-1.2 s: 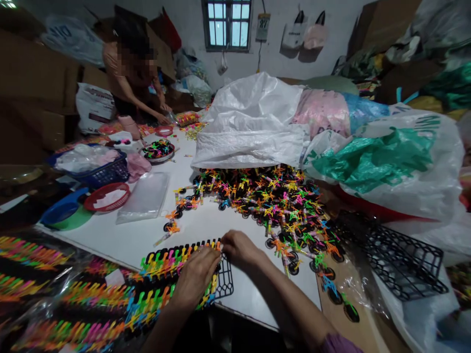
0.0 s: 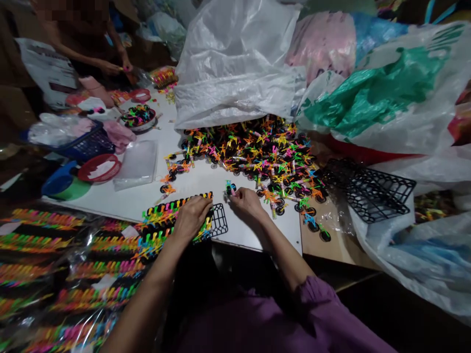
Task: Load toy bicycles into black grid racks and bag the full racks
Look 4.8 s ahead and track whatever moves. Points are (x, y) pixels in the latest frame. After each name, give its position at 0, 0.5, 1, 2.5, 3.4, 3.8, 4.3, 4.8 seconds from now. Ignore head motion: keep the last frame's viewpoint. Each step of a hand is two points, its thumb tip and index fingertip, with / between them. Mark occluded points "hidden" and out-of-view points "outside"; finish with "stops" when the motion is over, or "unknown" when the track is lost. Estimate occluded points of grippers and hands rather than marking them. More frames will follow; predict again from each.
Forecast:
blue toy bicycle: (230, 190) (217, 228) (214, 214) stops
pink toy bicycle: hidden hidden hidden (257, 182) (235, 201) (235, 202) (223, 196) (214, 196)
left hand: (212, 205)/(214, 204) (211, 203)/(212, 203) (211, 202)/(212, 200) (220, 222)/(220, 217) (216, 227)/(217, 225) (215, 231)/(217, 228) (218, 201)/(221, 200) (216, 200)/(217, 200)
right hand: (232, 198)/(235, 199) (225, 234)/(219, 231) (210, 229)/(211, 225) (252, 197)/(255, 193) (243, 210)/(240, 205) (240, 210)/(239, 205) (224, 205)/(222, 203) (218, 205)/(216, 204)

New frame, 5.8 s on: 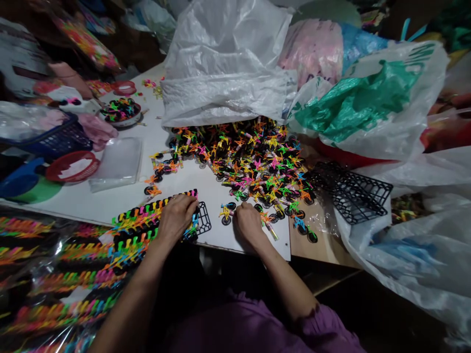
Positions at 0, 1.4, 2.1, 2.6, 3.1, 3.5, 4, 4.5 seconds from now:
yellow toy bicycle: (227, 212) (200, 221) stops
green toy bicycle: hidden hidden (234, 220) (231, 210) (214, 202) (202, 197) hidden hidden
orange toy bicycle: hidden (226, 198) (226, 198) (226, 198) (226, 198) (226, 198) (216, 200) (216, 217)
left hand: (198, 200)/(197, 200) (204, 236)/(204, 230) (202, 234)/(205, 226) (201, 233)/(204, 226) (194, 204)/(197, 199) (204, 202)/(205, 200) (204, 203)/(206, 201) (195, 229)/(199, 222)
right hand: (236, 211)/(237, 214) (239, 213)/(236, 211) (234, 227)/(233, 220) (226, 211)/(225, 209) unknown

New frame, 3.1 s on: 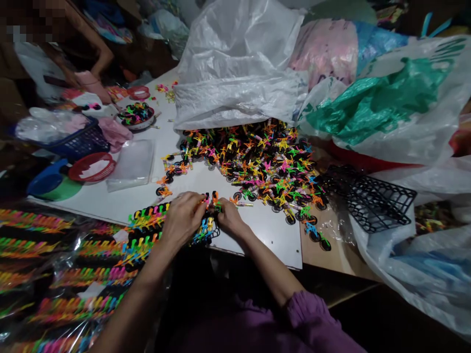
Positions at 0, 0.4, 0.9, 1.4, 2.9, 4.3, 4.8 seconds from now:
green toy bicycle: (224, 206) (212, 200) hidden hidden hidden hidden hidden
orange toy bicycle: (236, 201) (236, 201) (227, 204) (227, 222) hidden hidden hidden
left hand: (207, 208)/(209, 203) (215, 206)/(216, 204) (216, 207)/(217, 206) (207, 233)/(211, 226) unknown

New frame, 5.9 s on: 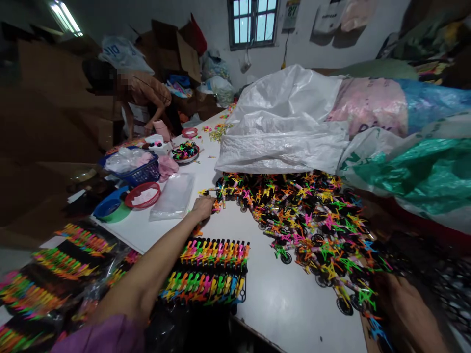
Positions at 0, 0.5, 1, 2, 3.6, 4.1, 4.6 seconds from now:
pink toy bicycle: (216, 205) (205, 205) (289, 261) (255, 300) hidden hidden hidden
clear plastic bag: (174, 196) (174, 196) (174, 196) (174, 196) (176, 194) (164, 174) (224, 290)
left hand: (214, 206)/(214, 203) (200, 207)/(205, 206) (268, 269)/(275, 260) (257, 321)/(257, 296) (185, 192)/(181, 188) (168, 170)/(168, 169) outside
right hand: (378, 285)/(375, 280) (390, 291)/(386, 281) (266, 257)/(261, 248) (255, 305)/(248, 298) unknown

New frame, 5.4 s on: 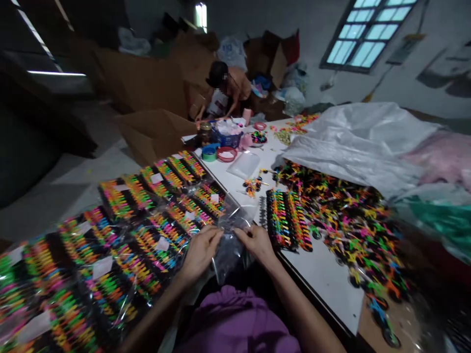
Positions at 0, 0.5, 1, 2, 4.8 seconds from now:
clear plastic bag: (232, 238) (240, 237) (241, 228) (276, 160) (277, 222)
left hand: (223, 232)/(227, 238) (253, 243)/(242, 242) (252, 233)/(246, 234) unknown
right hand: (236, 229)/(242, 241) (248, 229)/(249, 221) (255, 222)/(248, 212) (300, 160)/(297, 166) unknown

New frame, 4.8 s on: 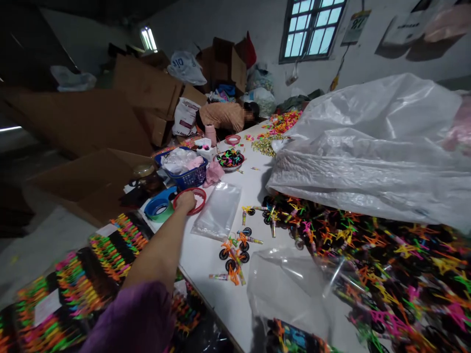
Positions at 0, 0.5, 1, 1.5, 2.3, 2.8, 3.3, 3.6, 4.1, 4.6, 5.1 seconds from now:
black grid rack: (294, 340) (294, 340) (294, 340) (294, 340) outside outside outside outside outside outside outside
clear plastic bag: (291, 299) (291, 299) (290, 330) (271, 341) outside outside outside outside outside outside outside
white paper label: hidden hidden (203, 196) outside outside outside outside outside outside outside outside
left hand: (198, 201)/(194, 198) (203, 200)/(200, 196) (202, 204)/(203, 202) outside outside outside outside outside outside outside outside

